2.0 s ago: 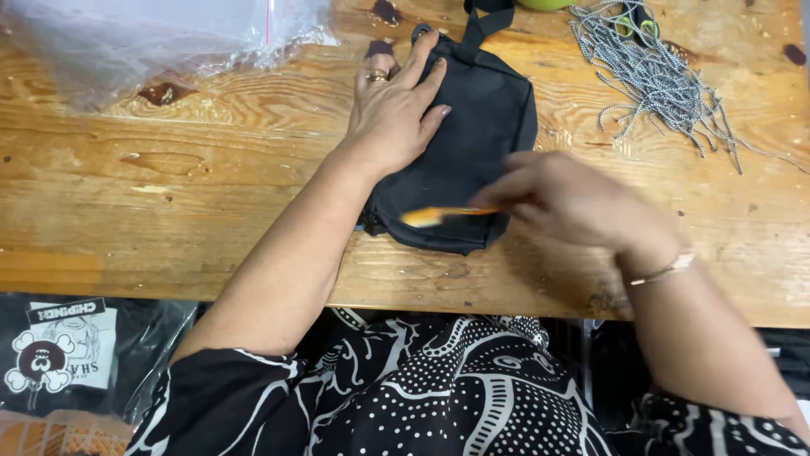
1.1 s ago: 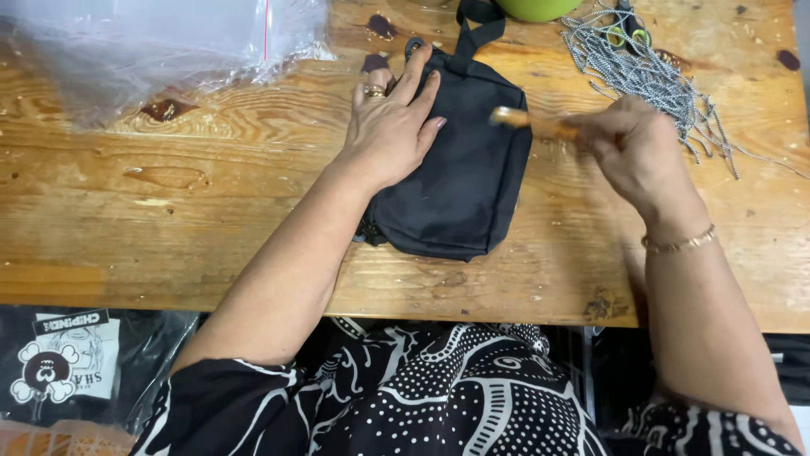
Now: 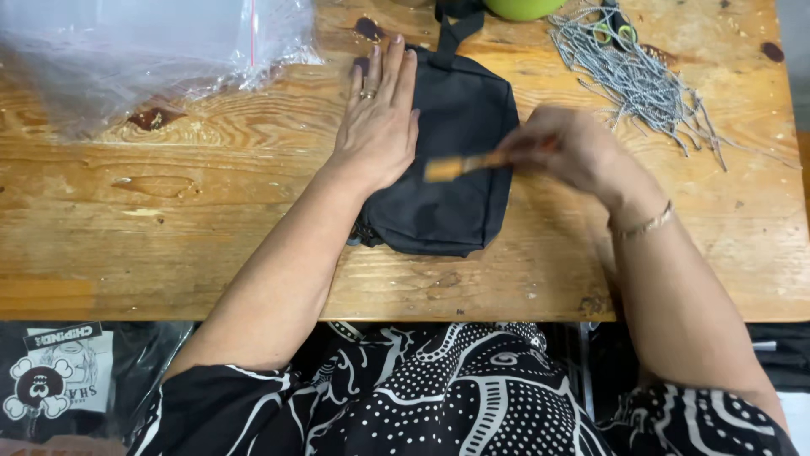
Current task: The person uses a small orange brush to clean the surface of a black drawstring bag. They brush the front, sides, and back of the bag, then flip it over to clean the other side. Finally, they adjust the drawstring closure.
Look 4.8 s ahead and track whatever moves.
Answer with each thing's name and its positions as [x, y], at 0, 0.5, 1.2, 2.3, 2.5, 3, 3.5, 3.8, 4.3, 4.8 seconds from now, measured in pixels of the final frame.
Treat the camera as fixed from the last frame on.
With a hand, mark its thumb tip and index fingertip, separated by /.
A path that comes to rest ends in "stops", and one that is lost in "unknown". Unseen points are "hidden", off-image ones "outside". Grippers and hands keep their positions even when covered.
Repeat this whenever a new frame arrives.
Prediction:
orange toothbrush: [491, 160] [522, 88] [492, 80] [531, 139] [516, 182] [540, 122] [530, 147] [528, 120] [475, 218] [439, 217]
left hand: [416, 112]/[410, 52] [413, 111]/[411, 52] [428, 94]/[411, 50] [420, 112]/[414, 51] [424, 118]/[418, 64] [425, 122]/[417, 67] [424, 121]/[416, 68] [414, 104]/[418, 66] stops
right hand: [508, 160]/[501, 151] [544, 95]/[543, 85] [514, 78]/[514, 71] [557, 142]/[543, 134] [535, 178]/[527, 174] [555, 128]/[548, 123] [551, 148]/[543, 148] [552, 126]/[543, 118] [505, 221]/[490, 213] [469, 234]/[451, 216]

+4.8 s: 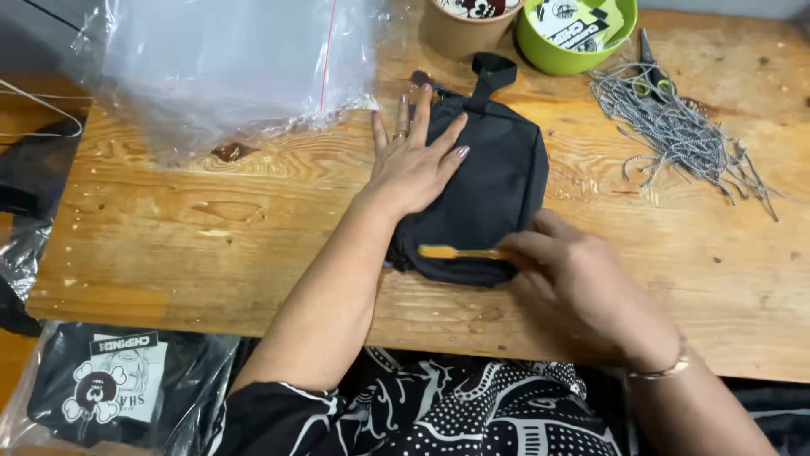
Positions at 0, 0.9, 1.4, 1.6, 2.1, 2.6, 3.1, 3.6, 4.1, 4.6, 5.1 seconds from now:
orange toothbrush: [486, 253] [551, 244] [568, 239] [515, 267] [577, 189] [589, 170] [568, 176] [525, 214] [559, 132] [543, 143] [502, 139]
left hand: [465, 148]/[466, 114] [467, 151]/[466, 113] [465, 150]/[464, 114] [466, 150]/[465, 114] [467, 150]/[464, 113] [469, 148]/[466, 112] [468, 149]/[465, 112] [467, 146]/[465, 116] [466, 133]/[460, 109] [464, 124]/[454, 101] [465, 126]/[446, 96]
right hand: [515, 270]/[497, 252] [589, 257]/[575, 242] [602, 256]/[592, 237] [527, 282]/[531, 270] [601, 194]/[595, 186] [617, 176]/[613, 170] [592, 181]/[586, 173] [544, 215]/[541, 207] [575, 139]/[576, 130] [561, 152]/[559, 141] [514, 144]/[509, 137]

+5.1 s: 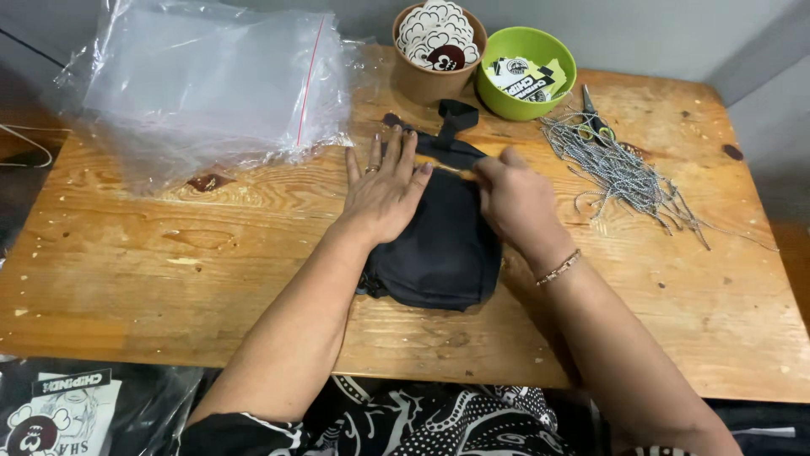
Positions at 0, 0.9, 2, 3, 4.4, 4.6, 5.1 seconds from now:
orange toothbrush: [466, 176] [528, 214] [560, 219] [487, 165] [543, 261] [534, 188] [470, 232]
left hand: [429, 162]/[414, 136] [432, 171]/[413, 136] [433, 178]/[413, 132] [428, 168]/[406, 136] [432, 183]/[407, 133] [428, 179]/[406, 137] [427, 164]/[408, 139]
right hand: [476, 180]/[472, 174] [544, 224]/[536, 212] [582, 219]/[582, 221] [505, 173]/[509, 171] [564, 260]/[551, 260] [553, 194]/[549, 190] [485, 237]/[484, 230]

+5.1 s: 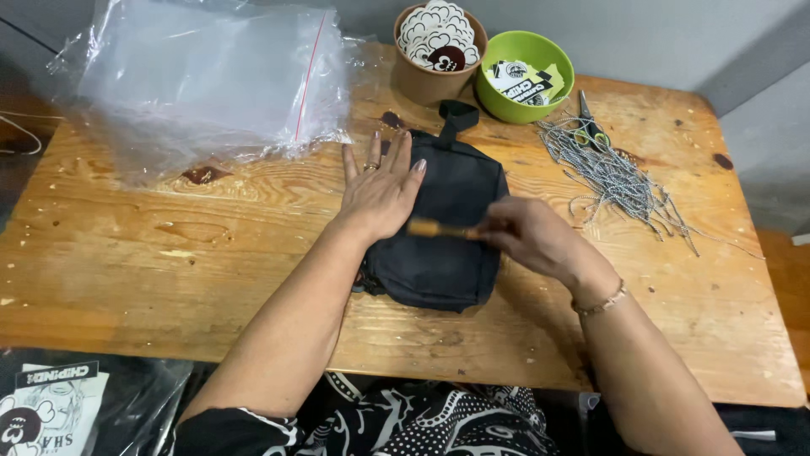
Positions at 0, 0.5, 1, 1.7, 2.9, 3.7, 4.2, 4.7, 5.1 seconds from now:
orange toothbrush: [466, 233] [453, 257] [449, 240] [509, 293] [538, 181] [509, 164] [521, 159] [582, 140] [577, 148]
black fabric bag with a white label: [434, 222] [433, 224] [433, 223] [435, 225] [433, 228] [422, 224] [416, 211] [427, 194] [429, 201]
left hand: [424, 164]/[407, 139] [422, 154]/[406, 139] [424, 166]/[406, 135] [430, 186]/[410, 137] [415, 185]/[411, 140] [410, 188]/[401, 175] [408, 189]/[406, 181] [471, 218]/[468, 220] [456, 270]/[434, 205]
right hand: [480, 239]/[479, 232] [476, 251]/[475, 248] [465, 238]/[470, 239] [535, 291]/[527, 288] [546, 184]/[548, 178] [495, 202]/[504, 191] [501, 195]/[506, 188] [556, 180]/[556, 176] [547, 178]/[558, 178]

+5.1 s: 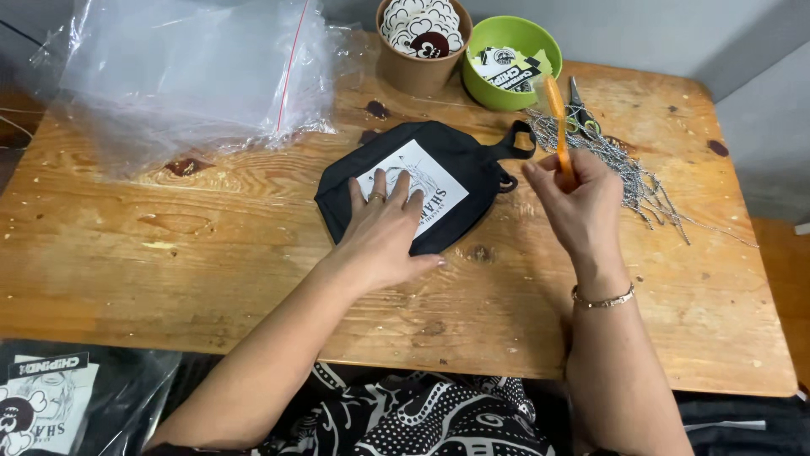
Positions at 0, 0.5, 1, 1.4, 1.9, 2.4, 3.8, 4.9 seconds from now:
orange toothbrush: [561, 137] [456, 187] [448, 186] [470, 158] [428, 176] [407, 200] [395, 187] [440, 175]
black fabric bag with a white label: [410, 193] [410, 192] [415, 196] [412, 199] [416, 198] [417, 198] [422, 198] [424, 201]
left hand: [437, 262]/[416, 196] [451, 252]/[437, 226] [432, 233]/[381, 186] [434, 239]/[374, 191] [438, 244]/[375, 174] [436, 244]/[370, 172] [408, 238]/[335, 164] [417, 236]/[350, 167]
right hand: [531, 167]/[542, 168] [484, 203]/[474, 187] [471, 201]/[463, 179] [489, 174]/[483, 171] [450, 201]/[439, 189] [424, 227]/[419, 207] [427, 203]/[409, 187] [455, 199]/[447, 187]

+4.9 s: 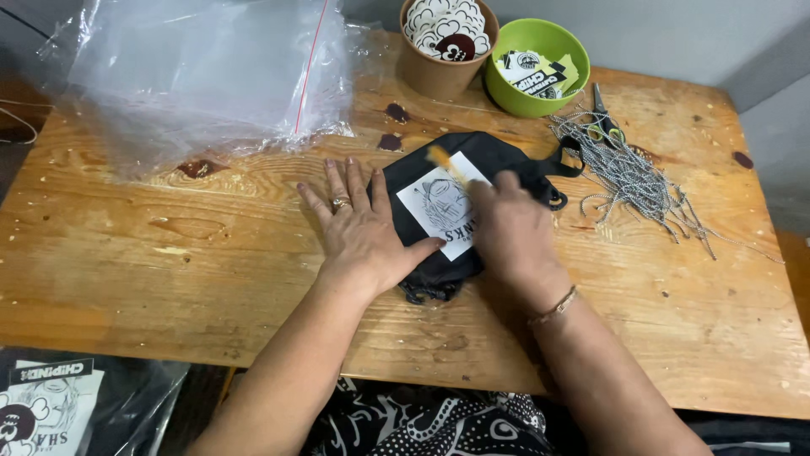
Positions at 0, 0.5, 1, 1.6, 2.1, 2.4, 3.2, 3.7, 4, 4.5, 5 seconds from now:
orange toothbrush: [463, 181] [504, 165] [492, 174] [505, 165] [521, 176] [536, 177] [564, 151] [534, 159] [512, 170] [517, 201] [495, 187]
black fabric bag with a white label: [448, 209] [449, 209] [451, 211] [443, 230] [438, 233] [437, 241] [430, 234] [423, 231] [420, 225] [414, 212] [409, 208]
left hand: [441, 245]/[371, 172] [442, 246]/[370, 176] [452, 244]/[391, 163] [449, 248]/[399, 224] [470, 248]/[411, 197] [474, 258]/[440, 199] [519, 295]/[472, 233] [474, 247]/[463, 250] [467, 233]/[458, 240] [451, 206]/[448, 216] [454, 205]/[451, 209]
right hand: [479, 207]/[470, 194] [512, 191]/[509, 178] [502, 200]/[498, 187] [512, 189]/[510, 176] [530, 202]/[529, 186] [540, 199]/[537, 183] [532, 183]/[533, 185] [512, 198]/[508, 185] [488, 211]/[490, 208] [480, 234]/[481, 231] [489, 223]/[491, 230]

